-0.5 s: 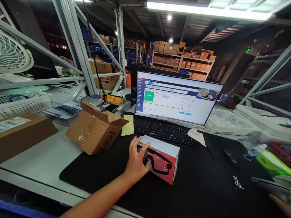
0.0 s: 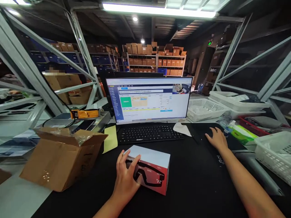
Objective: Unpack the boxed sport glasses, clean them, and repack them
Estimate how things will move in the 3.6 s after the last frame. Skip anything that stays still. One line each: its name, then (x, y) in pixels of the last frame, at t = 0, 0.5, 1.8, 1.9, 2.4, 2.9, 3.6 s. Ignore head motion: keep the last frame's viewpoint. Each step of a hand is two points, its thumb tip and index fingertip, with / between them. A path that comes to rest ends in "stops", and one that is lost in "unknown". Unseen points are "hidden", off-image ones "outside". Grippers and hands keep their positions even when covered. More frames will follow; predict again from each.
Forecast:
black computer mouse: (216, 134) (210, 135) (209, 135) (209, 135) (209, 135) (209, 135) (211, 136)
right hand: (208, 133)/(212, 128) (209, 139)/(210, 131) stops

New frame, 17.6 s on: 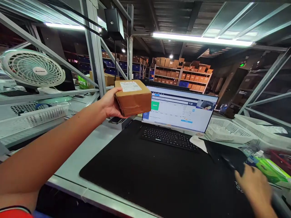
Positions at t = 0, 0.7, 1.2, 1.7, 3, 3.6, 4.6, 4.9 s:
brown cardboard parcel with white label: (133, 97) (131, 96) (130, 98) (134, 99) (152, 172) (156, 169) (155, 168) (151, 172)
slim black utility knife: (211, 158) (211, 158) (211, 158) (212, 154) (143, 149) (173, 165) (170, 148) (171, 149)
left hand: (126, 90)/(130, 95) (126, 88)/(128, 93) (128, 92)/(130, 90) (134, 90)/(134, 92) (139, 179)/(146, 172) (154, 187)/(148, 167) (155, 191)/(143, 174) (146, 209)/(147, 179)
right hand: (233, 169)/(239, 165) (218, 173)/(217, 169) (212, 159)/(213, 155) (209, 156)/(212, 156) (153, 151)/(147, 148) (184, 169)/(176, 165) (168, 156)/(167, 152) (169, 155)/(168, 151)

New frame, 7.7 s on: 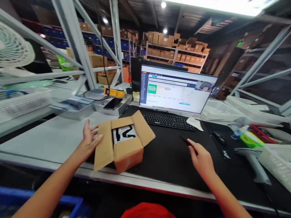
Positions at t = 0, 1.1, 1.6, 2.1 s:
brown cardboard parcel with white label: (126, 142) (125, 140) (128, 146) (142, 147)
slim black utility knife: (186, 142) (201, 131) stops
left hand: (103, 132)/(98, 119) (110, 113)/(118, 118) unknown
right hand: (191, 147)/(188, 139) (129, 153)/(127, 149) (133, 168)/(135, 145) (155, 164)/(157, 133)

